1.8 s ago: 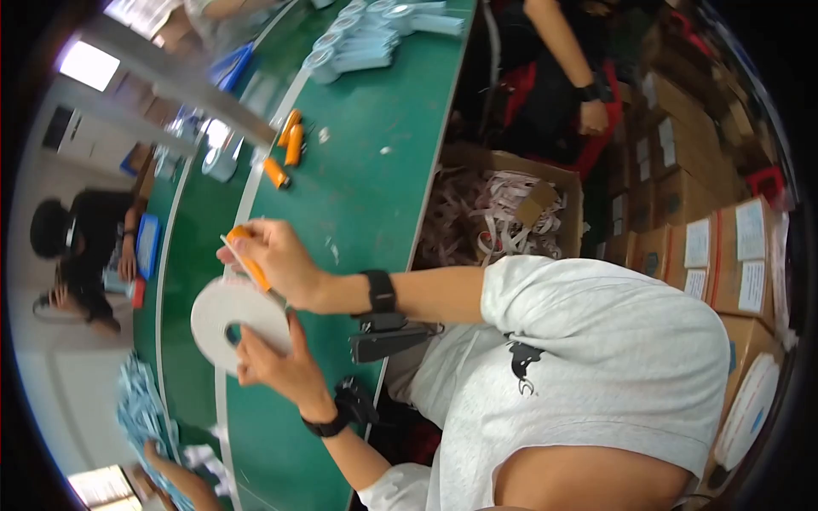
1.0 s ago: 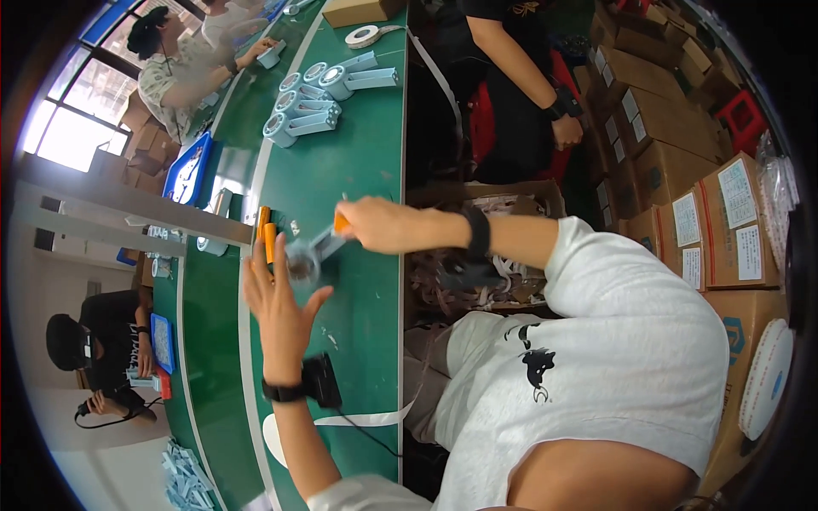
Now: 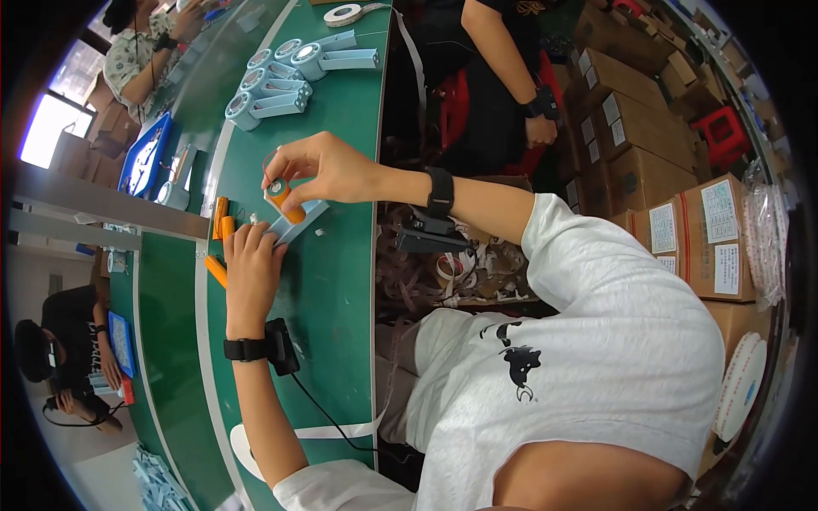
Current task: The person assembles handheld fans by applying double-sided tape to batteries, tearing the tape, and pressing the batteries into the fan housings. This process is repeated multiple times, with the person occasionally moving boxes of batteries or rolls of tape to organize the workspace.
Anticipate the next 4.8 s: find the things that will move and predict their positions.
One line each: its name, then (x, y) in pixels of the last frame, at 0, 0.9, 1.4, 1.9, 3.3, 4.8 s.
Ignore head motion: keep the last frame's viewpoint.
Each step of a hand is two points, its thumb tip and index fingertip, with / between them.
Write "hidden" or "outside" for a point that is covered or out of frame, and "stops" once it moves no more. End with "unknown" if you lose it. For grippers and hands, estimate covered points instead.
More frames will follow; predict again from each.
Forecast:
orange battery: (285, 202) (289, 204) (295, 204) (283, 217) hidden (151, 300)
light blue fan housing: (289, 226) (288, 234) (292, 233) (283, 241) (284, 254) (165, 243)
orange battery: (216, 270) (216, 270) (216, 270) (216, 270) (216, 270) (236, 347)
light blue fan housing: hidden hidden hidden hidden (187, 408) (183, 366)
left hand: (282, 245)/(273, 235) (256, 226)/(255, 224) (257, 225)/(255, 225) (251, 219)/(249, 218) (266, 281)/(261, 242) (220, 439)/(209, 438)
right hand: (286, 207)/(267, 188) (293, 219)/(286, 204) (287, 205)/(283, 189) (292, 224)/(287, 217) (287, 254)/(286, 240) (255, 340)/(240, 333)

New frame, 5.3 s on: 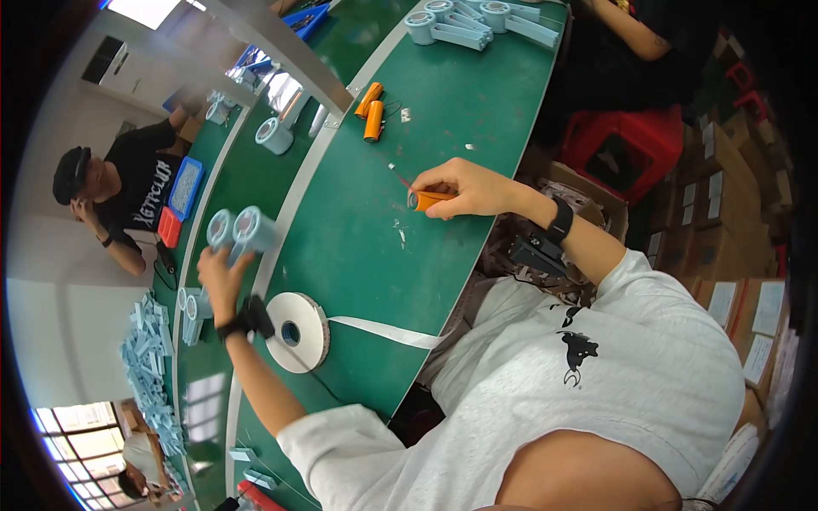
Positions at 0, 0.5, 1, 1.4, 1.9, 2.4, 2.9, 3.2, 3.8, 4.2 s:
white double-sided tape roll: (295, 332) (295, 332) (295, 332) (295, 332) (299, 341) (277, 373) (287, 352) (294, 349) (306, 377) (306, 377)
orange battery: (431, 202) (400, 208) (402, 196) (410, 227) (364, 332) (381, 257) (286, 300) (301, 281) (394, 243) (445, 185)
light blue fan housing: (196, 316) (196, 316) (208, 273) (325, 222) (335, 244) (335, 244) (335, 244) (335, 244) (335, 244) (401, 231)
light blue fan housing: (184, 308) (184, 308) (196, 266) (297, 210) (306, 221) stops
light blue fan housing: (253, 236) (269, 396) stops
light blue fan housing: (222, 234) (256, 412) stops
left hand: (247, 258)/(229, 249) (252, 406)/(236, 407) (208, 295)/(197, 293) (325, 265)/(281, 253) (335, 362)/(295, 346) (334, 362)/(276, 374) (347, 336)/(288, 346) (350, 336)/(294, 346) (290, 212)/(320, 169) (370, 234)/(372, 197)
right hand: (431, 218)/(417, 208) (395, 223)/(384, 196) (396, 210)/(390, 188) (400, 236)/(384, 220) (367, 340)/(359, 332) (371, 274)/(349, 260) (292, 325)/(285, 308) (285, 249)/(274, 242) (383, 227)/(354, 225) (449, 193)/(433, 172)

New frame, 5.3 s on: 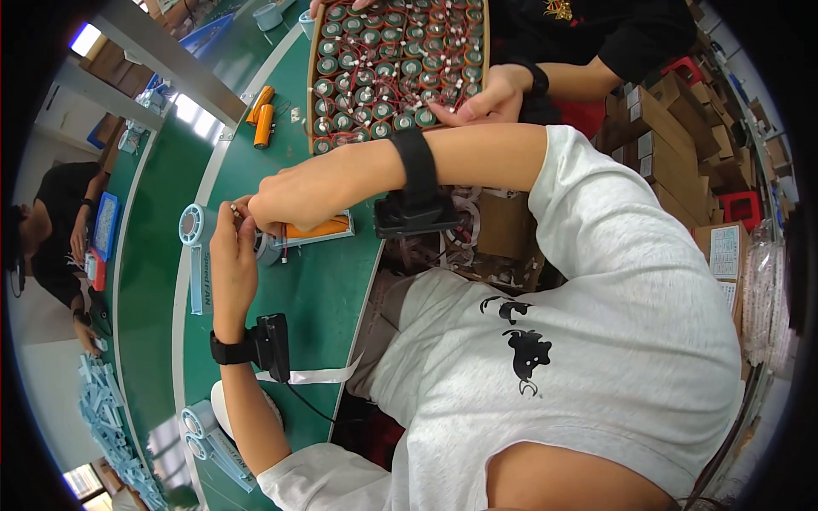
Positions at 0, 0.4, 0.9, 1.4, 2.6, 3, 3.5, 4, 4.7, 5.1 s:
white double-sided tape roll: (233, 411) (233, 411) (233, 411) (233, 411) (233, 411) (233, 411) (233, 411) (237, 411) (196, 434) (203, 404)
orange battery: (316, 227) (283, 233) (290, 240) (291, 226) (314, 225) (319, 226) (239, 230) (145, 241) stops
orange battery: (263, 125) (263, 125) (263, 125) (263, 125) (263, 125) (263, 125) (263, 158) (283, 213) (264, 326) (195, 331)
light blue fan housing: (297, 236) (272, 245) (264, 242) (291, 233) (302, 232) (304, 229) (148, 274) (143, 263) stops
left hand: (250, 217)/(248, 218) (260, 231)/(263, 217) (280, 240)/(287, 234) (284, 235)/(283, 226) (259, 219)/(266, 218) (272, 244)/(269, 216) (145, 294)/(134, 281) (287, 430)/(240, 424) (241, 382)/(197, 397) (259, 361)/(214, 370)
right hand: (305, 223)/(291, 227) (292, 237)/(284, 231) (307, 243)/(299, 233) (329, 233)/(317, 212) (320, 239)/(304, 228) (301, 229)/(292, 217) (249, 139)/(242, 134) (290, 226)/(270, 227) (281, 350)/(279, 326) (203, 348)/(204, 335)

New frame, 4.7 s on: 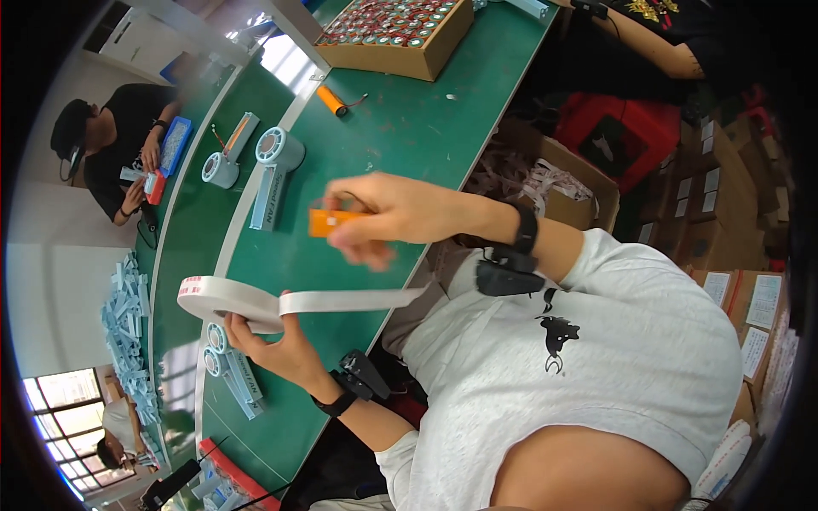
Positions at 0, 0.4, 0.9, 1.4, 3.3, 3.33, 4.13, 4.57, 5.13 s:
white double-sided tape roll: (233, 304) (252, 278) (281, 307) (281, 334) (281, 334) (281, 334) (281, 334) (277, 325) (231, 316)
orange battery: (337, 224) (263, 219) (284, 143) (308, 184) (354, 225) (355, 226) (208, 157) (226, 143) (226, 143)
orange battery: (331, 100) (331, 100) (331, 100) (331, 100) (331, 100) (331, 100) (331, 100) (346, 124) (321, 272)
light blue fan housing: (274, 170) (274, 170) (274, 170) (274, 170) (324, 231) (324, 233) (200, 173) (216, 164) (216, 164)
left hand: (284, 299)/(234, 304) (308, 282)/(261, 279) (332, 316)/(287, 317) (278, 174)/(253, 135) (293, 209)/(284, 216) (293, 211)/(285, 215) (196, 207)/(187, 186) (274, 340)/(246, 317) (283, 315)/(229, 311)
right hand: (341, 262)/(343, 244) (261, 246)/(264, 239) (269, 133)/(254, 140) (299, 187)/(278, 171) (334, 224)/(320, 215) (336, 224)/(322, 216) (326, 82)/(316, 85) (342, 133)/(332, 145) (317, 313)/(329, 296)

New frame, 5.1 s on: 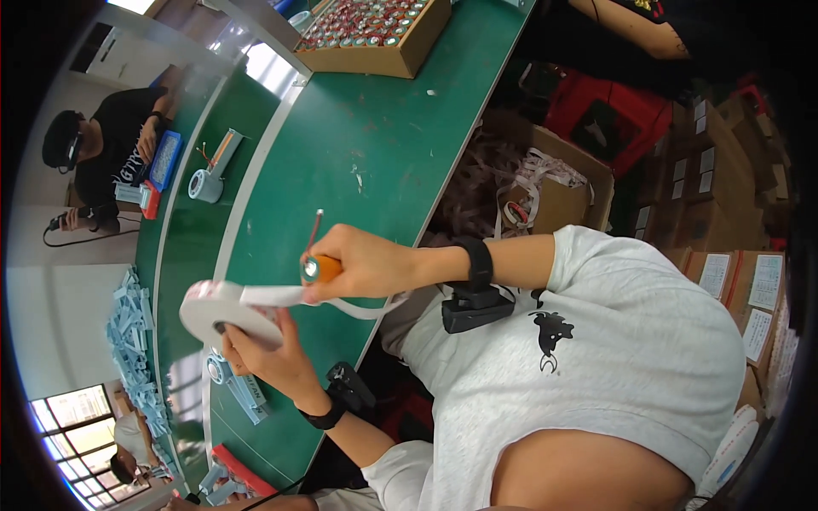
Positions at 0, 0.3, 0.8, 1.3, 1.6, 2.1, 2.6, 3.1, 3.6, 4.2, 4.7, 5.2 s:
white double-sided tape roll: (231, 318) (218, 305) (233, 300) (280, 340) (267, 364) (291, 219) stops
orange battery: (321, 268) (328, 230) (247, 245) (257, 182) (324, 163) (378, 156) (378, 128) (383, 105) (385, 105) (382, 102) (292, 183) (229, 364)
light blue fan housing: (240, 376) (240, 376) (240, 376) (240, 376) (240, 376) (240, 376) (240, 376) (240, 376) (240, 376) (240, 376) (217, 371) (263, 359)
bunch of orange batteries: hidden hidden hidden hidden hidden hidden (298, 64) (299, 53) (243, 49) (289, 130) (295, 119) (295, 119)
orange battery: hidden hidden hidden hidden hidden hidden hidden hidden hidden (310, 147) (297, 175) (297, 175)
left hand: (285, 317)/(229, 316) (274, 299)/(214, 299) (296, 284)/(237, 287) (318, 337)/(278, 338) (278, 374)/(256, 357) (298, 82)/(278, 51) (298, 43)/(294, 41) (289, 27)/(286, 28) (192, 29)/(200, 26) (275, 107)/(261, 89) (224, 366)/(193, 338) (257, 377)/(244, 360)
right hand: (319, 310)/(330, 293) (334, 264)/(336, 250) (235, 246)/(233, 242) (239, 174)/(235, 173) (312, 150)/(306, 131) (366, 140)/(363, 132) (365, 112)/(362, 109) (369, 92)/(365, 93) (368, 94)/(364, 94) (378, 91)/(379, 81) (312, 190)/(298, 163) (271, 350)/(253, 333)

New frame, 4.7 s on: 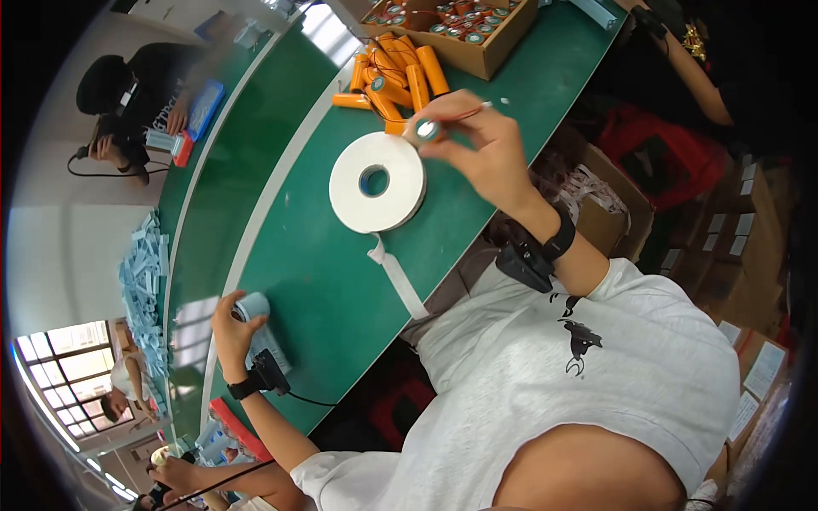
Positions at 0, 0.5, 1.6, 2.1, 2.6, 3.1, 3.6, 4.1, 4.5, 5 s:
white double-sided tape roll: (377, 183) (377, 183) (377, 183) (377, 183) (377, 183) (377, 183) (345, 185) (217, 236) (253, 239) (288, 224)
orange battery: (428, 132) (248, 352) (290, 398) (340, 363) (324, 310) (302, 225) (285, 117) stops
light blue fan housing: (259, 326) (322, 319) (330, 323) (345, 332) (302, 309) (251, 170) (270, 138) stops
orange battery: (397, 126) (397, 126) (397, 126) (397, 126) (397, 126) (430, 111) (470, 203) (457, 261) (311, 164) (298, 158)
left hand: (265, 323)/(237, 288) (310, 337)/(300, 317) (323, 306)/(322, 298) (308, 302)/(308, 289) (280, 320)/(265, 281) (243, 201)/(230, 168) (354, 239)/(344, 192) (276, 236)/(218, 228) (312, 247)/(254, 236) (340, 240)/(291, 224)
right hand: (430, 149)/(423, 118) (350, 307)/(333, 286) (367, 323)/(357, 315) (365, 305)/(353, 299) (362, 259)/(341, 249) (429, 135)/(426, 114) (439, 229)/(442, 219) (448, 305)/(464, 287) (297, 193)/(302, 180) (276, 145)/(275, 150)

